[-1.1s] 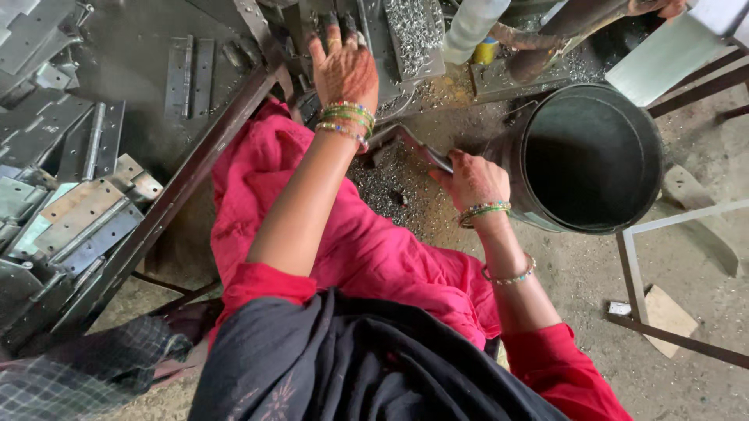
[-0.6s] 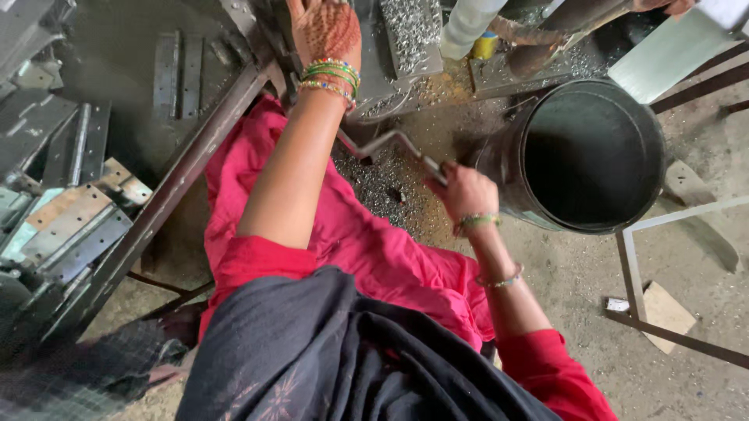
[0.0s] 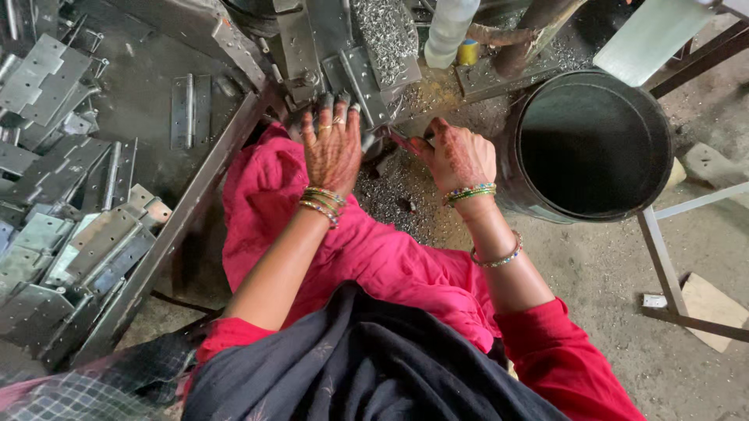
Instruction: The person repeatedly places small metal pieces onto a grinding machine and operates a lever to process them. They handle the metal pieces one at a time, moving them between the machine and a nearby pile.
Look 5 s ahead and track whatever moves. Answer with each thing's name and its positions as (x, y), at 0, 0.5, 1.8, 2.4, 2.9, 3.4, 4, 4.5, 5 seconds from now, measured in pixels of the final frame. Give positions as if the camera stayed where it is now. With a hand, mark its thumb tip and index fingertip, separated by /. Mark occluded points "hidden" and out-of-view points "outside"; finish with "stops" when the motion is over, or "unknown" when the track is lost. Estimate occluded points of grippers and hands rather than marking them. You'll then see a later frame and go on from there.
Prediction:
bent metal lever handle: (400, 139) (401, 137) (399, 160) (398, 159) (398, 147) (395, 148) (371, 126) (387, 132) (392, 142)
steel hinge: (353, 89) (343, 42) (338, 52) (335, 55) (332, 42) (330, 28) hidden hidden hidden
steel hinge: (191, 111) (191, 111) (191, 111) (191, 111) (191, 111) (191, 111) (171, 92) (169, 85) (317, 82)
left hand: (362, 123)/(351, 103) (370, 58)/(355, 57) (351, 83)/(339, 73) (344, 79)/(336, 70) (330, 45)/(327, 45) (336, 51)/(327, 37) (206, 107)/(168, 101) (191, 106)/(151, 83) (321, 92)/(307, 77)
right hand: (411, 141)/(435, 135) (419, 142)/(439, 140) (413, 185)/(435, 182) (414, 184)/(435, 180) (416, 185)/(437, 182) (415, 165)/(433, 159) (433, 111)/(432, 106) (434, 124)/(439, 123) (435, 137)/(441, 138)

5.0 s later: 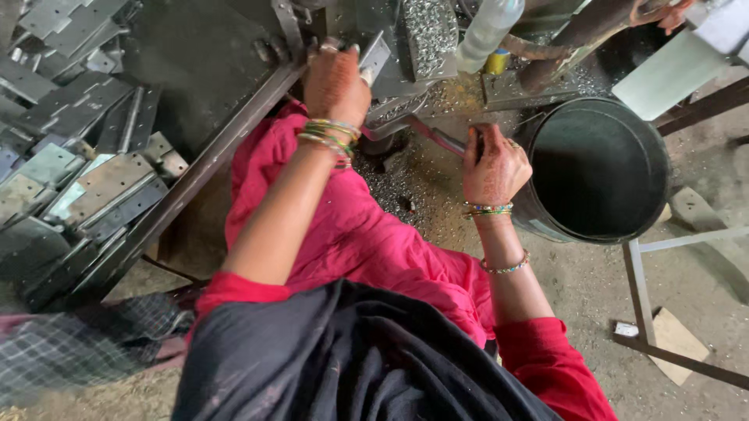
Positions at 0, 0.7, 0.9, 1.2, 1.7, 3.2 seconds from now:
bent metal lever handle: (427, 131) (430, 144) (428, 145) (426, 135) (430, 142) (443, 129)
steel hinge: (367, 61) (387, 44) (389, 29) (388, 29) hidden (397, 10)
left hand: (362, 74)/(351, 57) (399, 79)/(381, 54) (396, 52)/(381, 42) (386, 52)/(378, 43) (378, 24)/(371, 17) (409, 44)/(398, 41)
right hand: (471, 131)/(476, 133) (442, 182)/(460, 182) (434, 178)/(453, 183) (443, 168)/(463, 170) (443, 172)/(462, 175) (465, 120)/(485, 124)

